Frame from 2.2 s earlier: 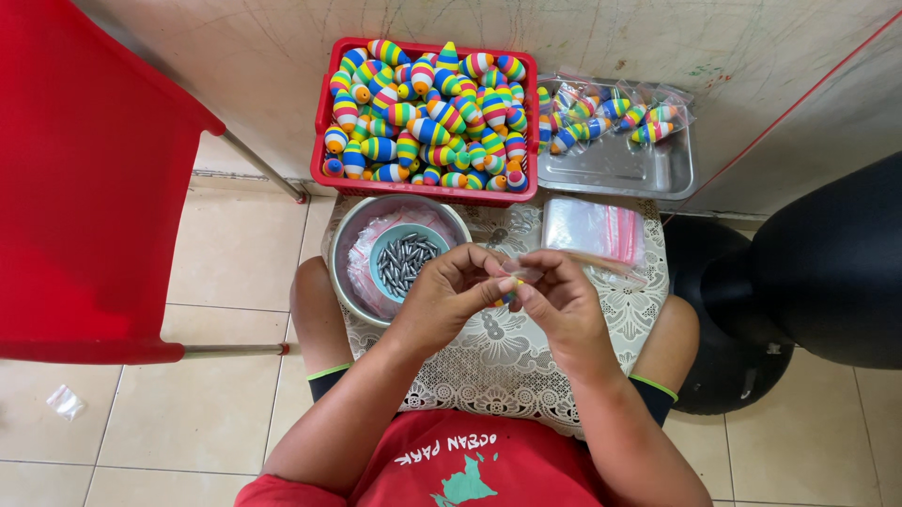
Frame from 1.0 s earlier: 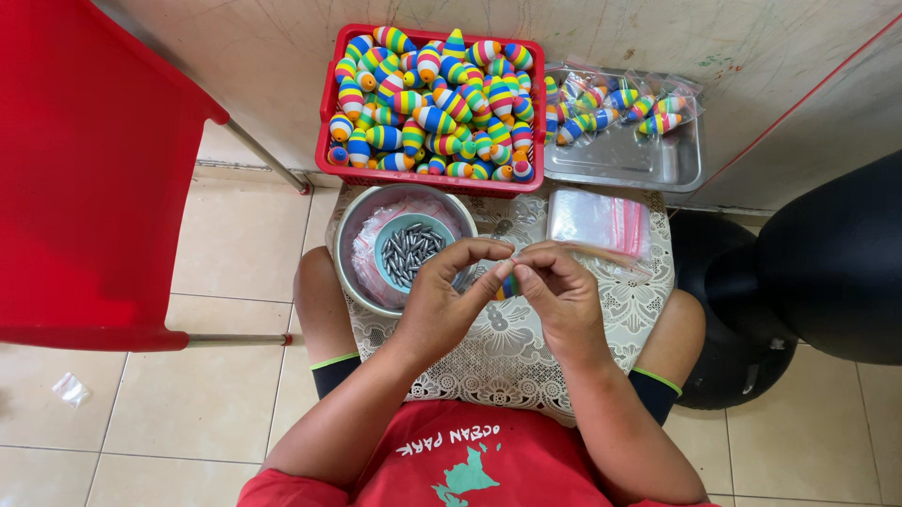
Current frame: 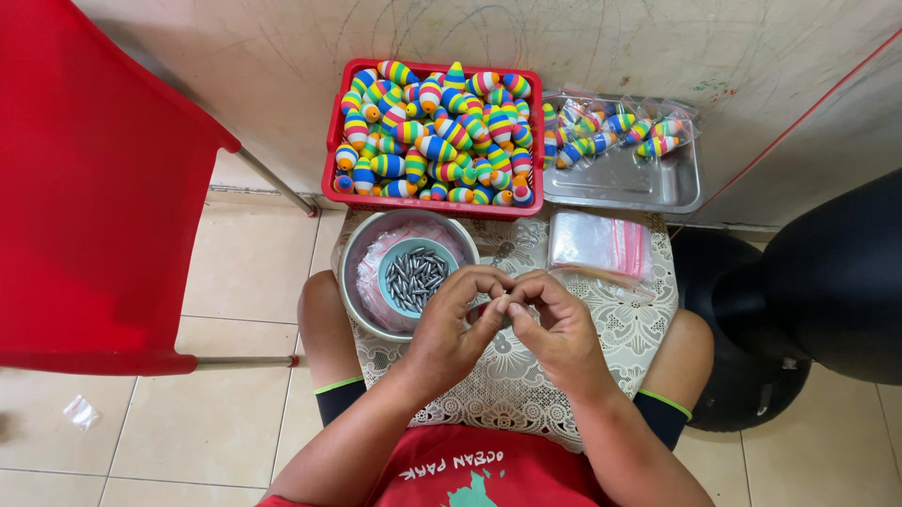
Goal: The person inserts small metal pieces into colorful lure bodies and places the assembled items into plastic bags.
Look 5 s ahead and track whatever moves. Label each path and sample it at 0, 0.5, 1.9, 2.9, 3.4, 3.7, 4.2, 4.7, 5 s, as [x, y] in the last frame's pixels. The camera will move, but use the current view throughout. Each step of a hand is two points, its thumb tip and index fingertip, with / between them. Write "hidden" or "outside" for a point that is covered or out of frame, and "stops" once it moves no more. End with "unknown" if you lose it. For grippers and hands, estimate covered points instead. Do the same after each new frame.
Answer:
striped lure in a clear bag: [502, 311] [500, 311] [527, 309] [672, 162] [627, 148] [613, 141] [608, 141] hidden hidden
left hand: [507, 299]/[502, 302] [499, 289]/[495, 297] [524, 302]/[518, 304] [582, 396]/[587, 375] [577, 393]/[581, 372] [578, 392]/[582, 371] [575, 393]/[579, 370] [571, 397]/[574, 372] [573, 402]/[577, 377]
right hand: [508, 307]/[510, 309] [507, 306]/[509, 312] [528, 313]/[528, 315] [687, 154]/[691, 152] [643, 135]/[640, 138] [632, 134]/[631, 137] [621, 147]/[628, 153] [584, 158]/[600, 162] [557, 164]/[591, 167]

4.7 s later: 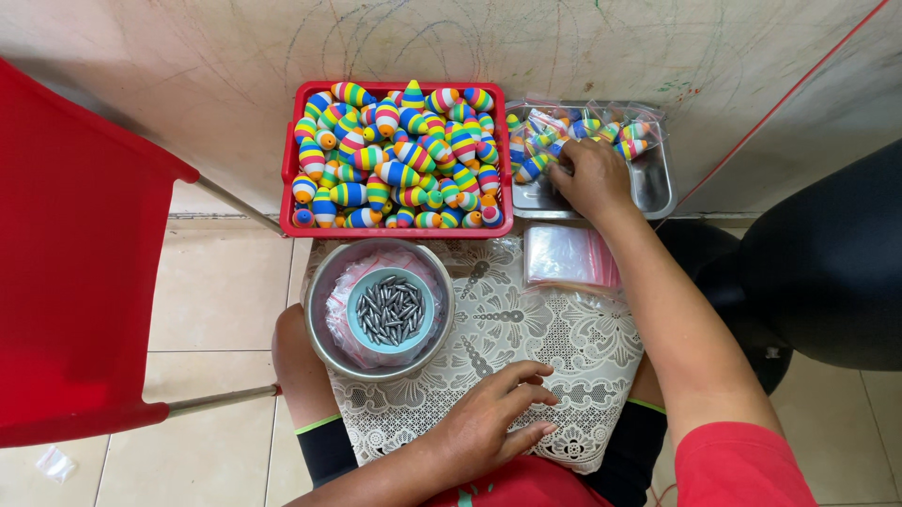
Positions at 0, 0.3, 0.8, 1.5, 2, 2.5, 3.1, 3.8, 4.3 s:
small clear zip bag: hidden hidden hidden hidden hidden hidden hidden [385, 317] [467, 353]
left hand: [553, 429]/[555, 401] [556, 433]/[558, 405] [550, 438]/[553, 411] [342, 323]/[338, 323] [341, 320]/[336, 304] [340, 305]/[339, 307] [324, 286]/[319, 288] [373, 317]/[374, 313] [434, 351]/[431, 346]
right hand: [553, 167]/[570, 170] [526, 175]/[561, 176] [534, 174]/[563, 171] [580, 265]/[592, 279] [573, 326]/[571, 340] [556, 328]/[557, 343] [558, 328]/[559, 342] [527, 347]/[521, 346] [517, 334]/[488, 342]

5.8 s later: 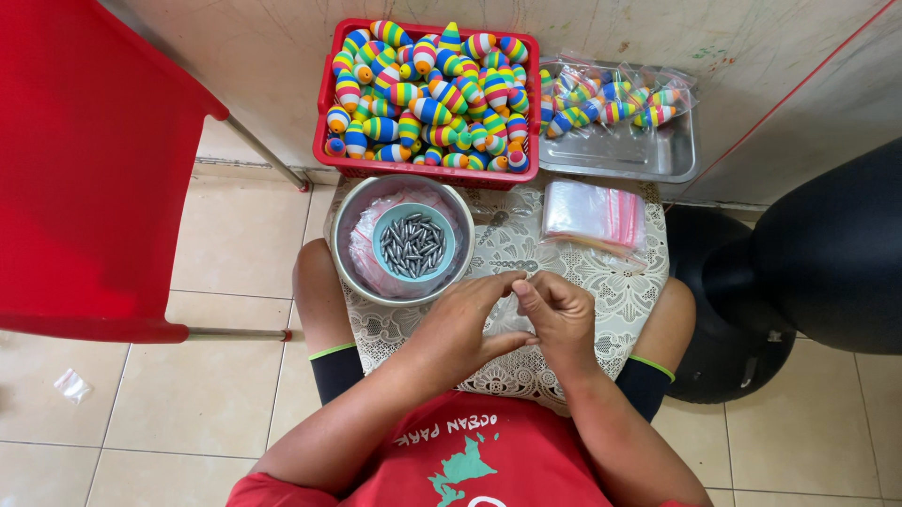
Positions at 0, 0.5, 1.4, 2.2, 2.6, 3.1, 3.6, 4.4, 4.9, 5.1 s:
small clear zip bag: [509, 315] [505, 319] [504, 299] [490, 281] [488, 292] [475, 285] [454, 255] stops
left hand: [529, 338]/[527, 271] [526, 326]/[523, 301] [513, 312]/[510, 285] [464, 274]/[464, 264] [507, 309]/[503, 249] [489, 296]/[491, 263] [467, 268]/[464, 237] [469, 259]/[465, 234] stops
right hand: [515, 279]/[522, 316] [523, 280]/[540, 317] [512, 302]/[515, 298] [527, 294]/[510, 296] [494, 302]/[483, 294] [483, 298]/[472, 285] [466, 269]/[458, 255] [479, 132]/[480, 112] [452, 117]/[449, 80] [449, 118]/[449, 86]

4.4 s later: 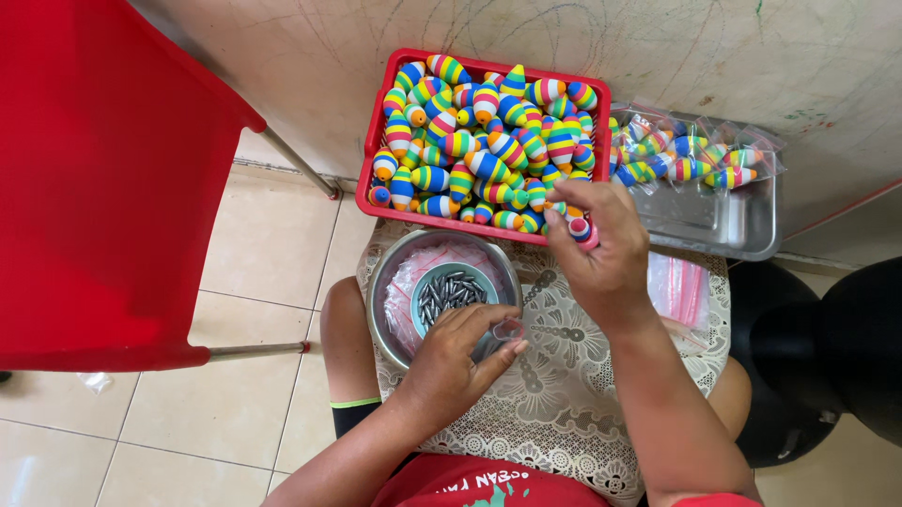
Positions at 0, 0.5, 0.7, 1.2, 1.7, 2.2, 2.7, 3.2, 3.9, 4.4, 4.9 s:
small clear zip bag: [505, 332] [509, 336] [509, 337] [508, 338] [508, 337] [509, 338] [510, 336] [505, 341] [539, 342] [549, 355] [550, 353]
striped lure with orange and green tips: hidden hidden hidden [553, 113] [584, 132] [583, 157] [596, 175] [595, 204] [612, 334] [628, 336] [590, 337]
left hand: [523, 347]/[521, 316] [526, 350]/[523, 317] [527, 350]/[525, 317] [527, 350]/[525, 317] [528, 352]/[526, 319] [527, 354]/[525, 321] [528, 354]/[525, 321] [524, 354]/[521, 323] [554, 361]/[544, 299] [571, 371]/[568, 317] [590, 368]/[590, 318]
right hand: [551, 212]/[556, 191] [513, 172]/[515, 134] [508, 171]/[514, 139] [556, 138]/[559, 102] [566, 146]/[572, 104] [564, 164]/[573, 136] [639, 135]/[570, 172] [560, 201]/[561, 191] [603, 343]/[620, 316] [640, 362]/[654, 323] [617, 354]/[622, 323]

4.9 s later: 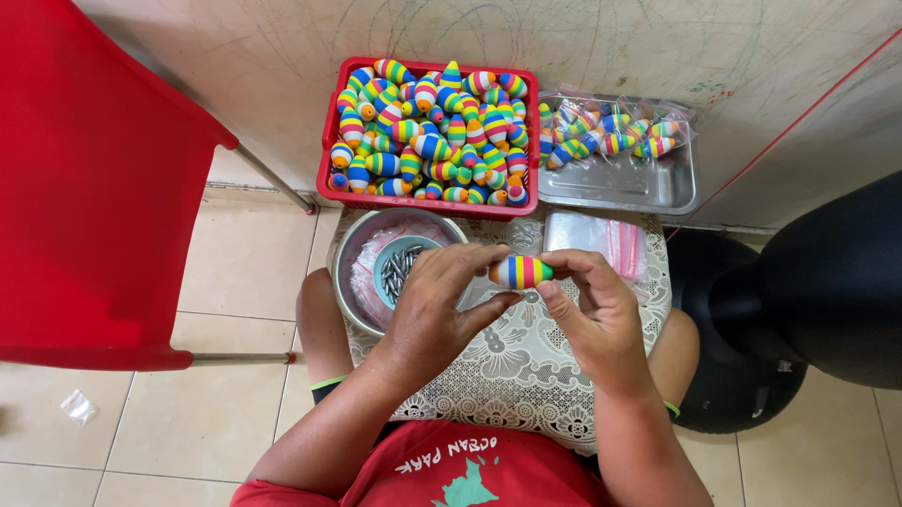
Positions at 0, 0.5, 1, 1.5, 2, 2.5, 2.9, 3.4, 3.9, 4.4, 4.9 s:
striped lure with orange and green tips: [520, 272] [515, 271] [503, 281] [487, 275] [478, 270] [471, 277] [482, 286] [486, 290] [492, 288] stops
left hand: [519, 294]/[509, 245] [514, 296]/[509, 247] [519, 294]/[515, 256] [510, 299]/[465, 216] [503, 291]/[496, 264] [497, 291]/[484, 257] [486, 279]/[484, 264] [481, 277]/[482, 274] [496, 275]/[495, 272] [496, 276]/[494, 269] [501, 276]/[499, 276]
right hand: [543, 283]/[546, 257] [534, 285]/[547, 258] [523, 284]/[520, 268] [522, 281]/[520, 280] [514, 293]/[509, 284] [511, 294]/[506, 283] [518, 290]/[514, 288] [511, 288]/[507, 283] [508, 289]/[514, 280] [507, 285]/[509, 284] [506, 289]/[506, 288]

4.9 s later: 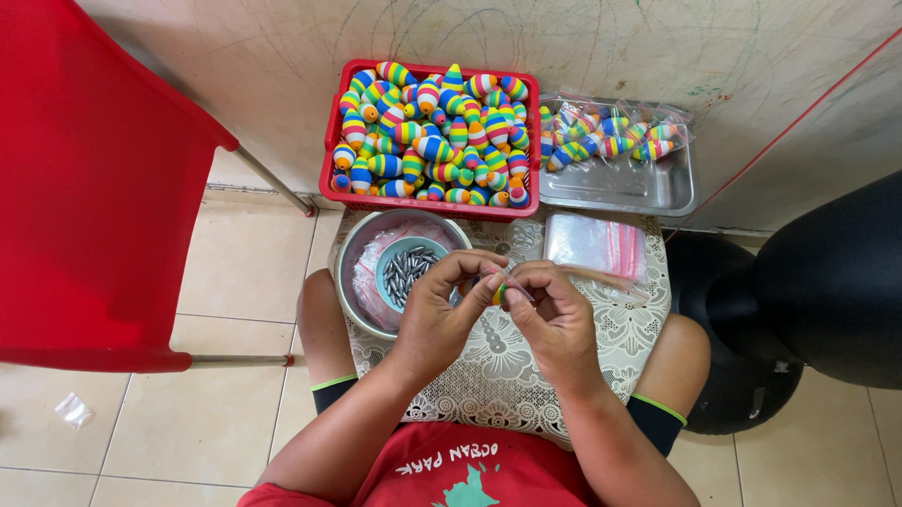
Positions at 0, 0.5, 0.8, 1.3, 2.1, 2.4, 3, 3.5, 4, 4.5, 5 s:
small clear zip bag: [500, 284] [497, 289] [499, 295] [497, 296] [497, 300] [495, 303] [491, 299] [488, 291] [489, 288] [483, 284] [486, 293]
striped lure with orange and green tips: [496, 293] [493, 296] [497, 301] [490, 298] [496, 305] [492, 309] [486, 306] [485, 297] [485, 293] [476, 288] [479, 297]
left hand: [502, 276]/[501, 276] [490, 270]/[495, 276] [507, 285]/[506, 288] [509, 288]/[506, 287] [503, 285]/[499, 291] [502, 286]/[500, 287] [491, 278]/[491, 286] [486, 275]/[484, 282] [483, 270]/[482, 276] [474, 262]/[472, 270] [480, 275]/[480, 279]
right hand: [507, 289]/[508, 288] [518, 291]/[512, 287] [512, 292]/[512, 289] [511, 294]/[513, 293] [506, 295]/[506, 297] [504, 294]/[504, 294] [504, 293]/[500, 300] [500, 295]/[496, 303] [500, 296]/[496, 304] [496, 295]/[491, 307] [502, 308]/[503, 300]

